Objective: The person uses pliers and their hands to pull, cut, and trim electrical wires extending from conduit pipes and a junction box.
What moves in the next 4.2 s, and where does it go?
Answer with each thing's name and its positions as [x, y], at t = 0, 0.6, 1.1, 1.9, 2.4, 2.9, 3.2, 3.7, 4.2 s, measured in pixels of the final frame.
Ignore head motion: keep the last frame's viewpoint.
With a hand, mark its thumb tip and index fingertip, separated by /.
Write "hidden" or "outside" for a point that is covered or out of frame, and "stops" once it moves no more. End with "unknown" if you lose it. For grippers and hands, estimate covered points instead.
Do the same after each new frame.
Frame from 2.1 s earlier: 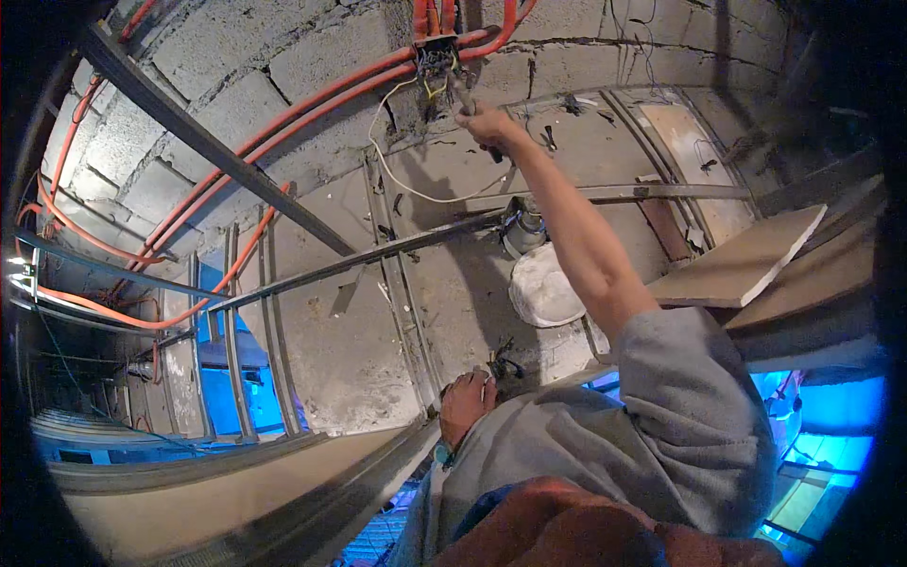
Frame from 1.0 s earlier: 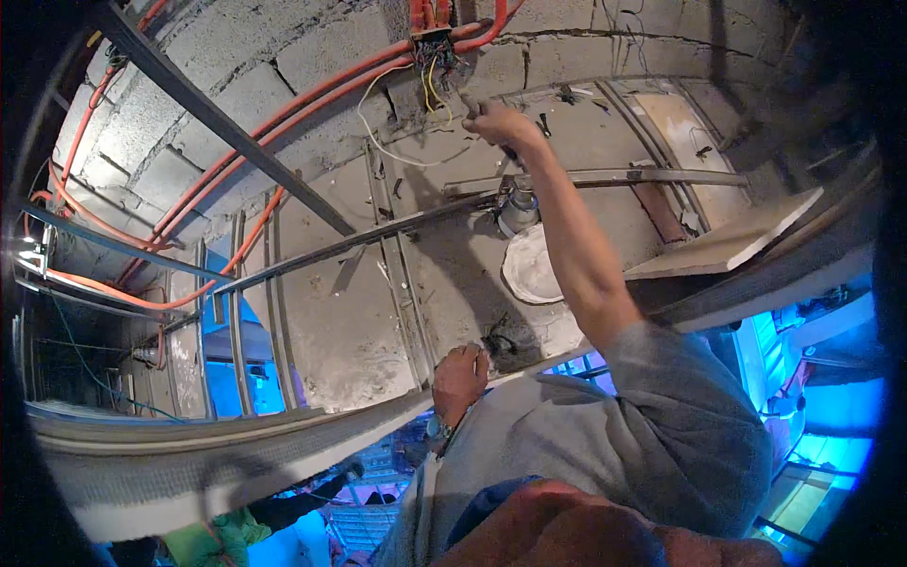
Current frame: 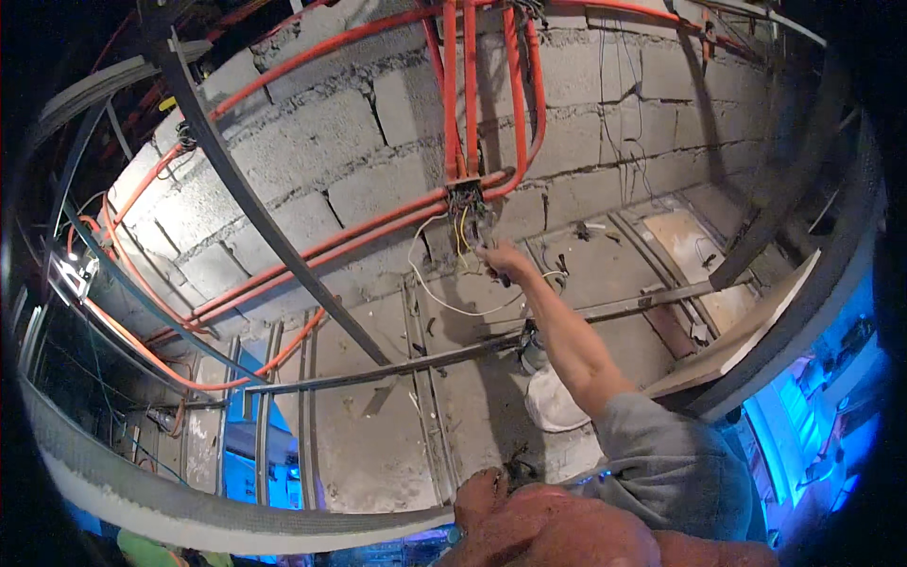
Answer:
pliers with dark and red handles: [482, 251] [486, 248] [492, 242] [500, 322] [510, 363] [501, 376] [496, 384] [491, 385] [493, 404]
long yellow wire: [462, 248] [462, 248] [469, 242] [486, 286] [495, 326] [490, 342] [478, 287] [477, 317] [451, 332]
long white wire: [451, 308] [451, 308] [451, 308] [483, 353] [474, 311] stops
left hand: [505, 478]/[496, 477] [505, 477]/[497, 475] [507, 477]/[499, 475] [503, 475]/[498, 474] [500, 477]/[491, 479] [520, 399]/[512, 390] [491, 284]/[477, 278] [471, 246]/[473, 251] [489, 296]/[484, 300]
right hand: [473, 248]/[479, 255] [475, 253]/[480, 252] [479, 246]/[486, 252] [488, 341]/[491, 339] [499, 387]/[506, 392] [491, 403]/[488, 390] [487, 393]/[485, 376] [484, 407]/[490, 403] [485, 419]/[485, 415]

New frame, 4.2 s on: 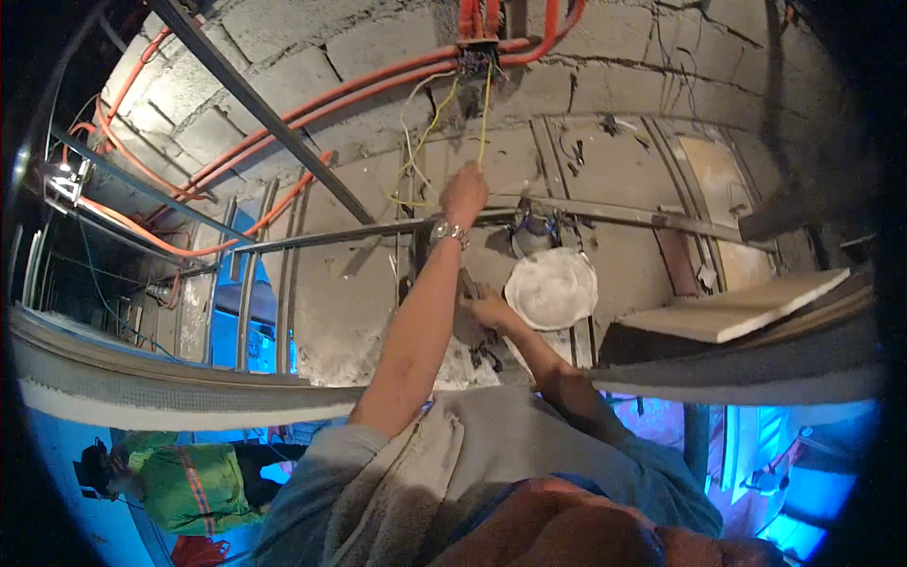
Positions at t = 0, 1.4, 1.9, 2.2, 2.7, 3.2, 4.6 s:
pliers with dark and red handles: [469, 288] [461, 307] [460, 311] [453, 301] stops
long yellow wire: [429, 203] [445, 244] stops
left hand: [481, 170]/[476, 173] [483, 143]/[466, 127] [467, 92]/[454, 67] [457, 100]/[462, 77] [471, 78]/[463, 65] [452, 56]/[442, 51] [463, 80]/[457, 71]
right hand: [457, 302]/[459, 297] [456, 319]/[462, 298] [455, 327]/[459, 306] [456, 326]/[460, 308] [454, 328]/[459, 313] stops

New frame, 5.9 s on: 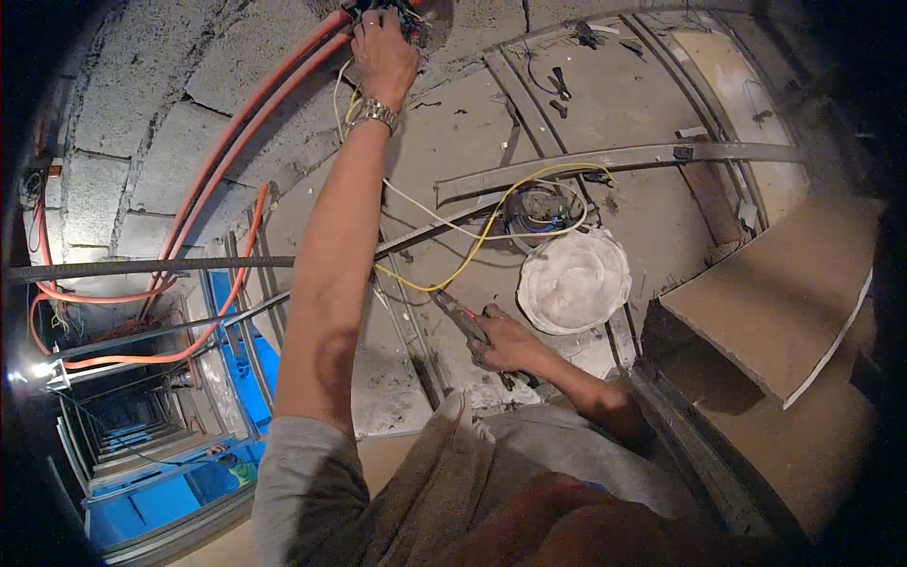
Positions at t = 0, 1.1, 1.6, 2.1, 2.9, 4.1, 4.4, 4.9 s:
left hand: [399, 34]/[394, 8] [394, 18]/[382, 28] [397, 23]/[392, 35] [399, 10]/[390, 21] [407, 33]/[399, 40] [408, 62]/[394, 37] [369, 21]/[346, 12] [348, 16]/[338, 14]
right hand: [472, 347]/[477, 327] [467, 336]/[468, 312] [472, 331]/[471, 307] [473, 337]/[468, 311] [474, 341]/[466, 313] [474, 347]/[476, 328] stops

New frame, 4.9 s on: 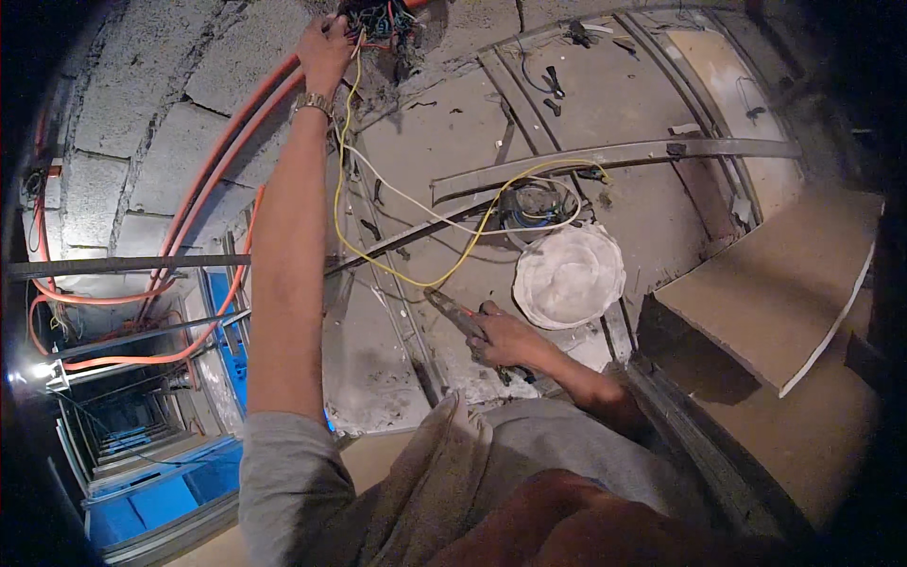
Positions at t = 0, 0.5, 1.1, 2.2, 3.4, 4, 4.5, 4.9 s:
bundle of short multicoloured wires: [380, 20] [388, 24] [385, 27] [391, 38] stops
left hand: [345, 19]/[335, 17] [355, 21]/[346, 19] [374, 33]/[388, 41] [390, 52]/[387, 42] [393, 49]/[379, 28] [390, 47]/[374, 28] [371, 32]/[353, 32] [378, 40]/[360, 18]

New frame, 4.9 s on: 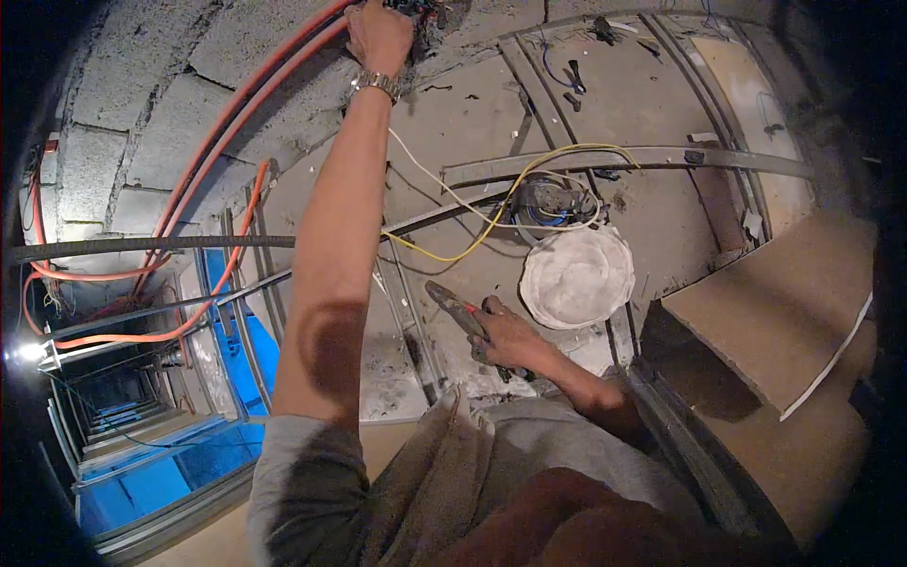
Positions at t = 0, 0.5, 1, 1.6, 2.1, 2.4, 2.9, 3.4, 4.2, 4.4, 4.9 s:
bundle of short multicoloured wires: [415, 10] [419, 12] [418, 14] [427, 19] [430, 9] [435, 10] [420, 5] [401, 7] outside outside [411, 2]
left hand: [397, 17]/outside [388, 4]/outside [392, 9]/[386, 10] [404, 15]/[401, 24] [407, 6]/[371, 9] [406, 1]/[419, 9] [400, 6]/[388, 13] [384, 16]/[371, 16] [412, 2]/outside [390, 3]/[382, 5] outside

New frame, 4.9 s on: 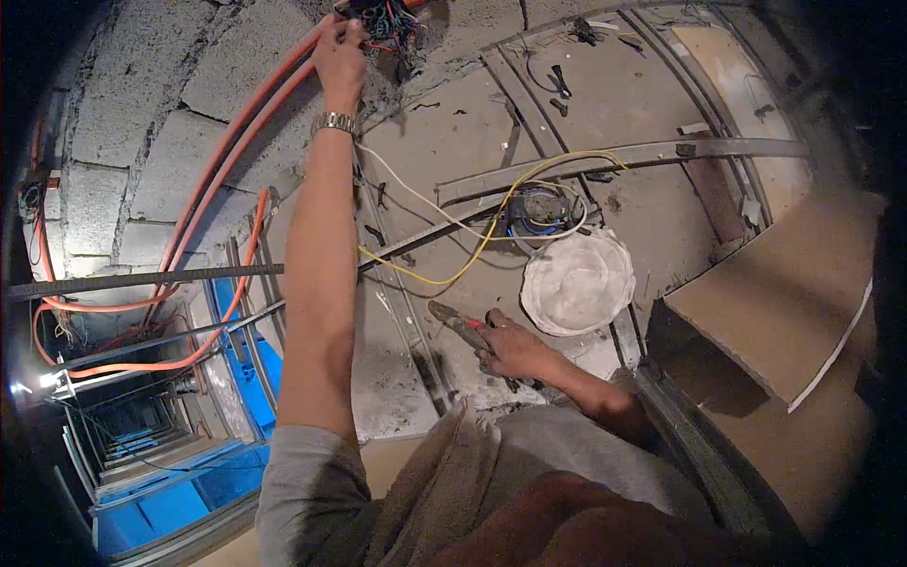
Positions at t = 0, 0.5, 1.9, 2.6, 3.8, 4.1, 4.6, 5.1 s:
long white wire: [424, 201] [424, 201] [424, 201] [424, 201] [424, 201] [417, 225] [404, 210] [434, 166]
left hand: [356, 21]/[353, 23] [376, 26]/[356, 20] [382, 47]/[370, 51] [402, 29]/[392, 36] [413, 83]/[389, 52] [355, 73]/[338, 61] [358, 53]/[355, 55] [320, 19]/[334, 19]

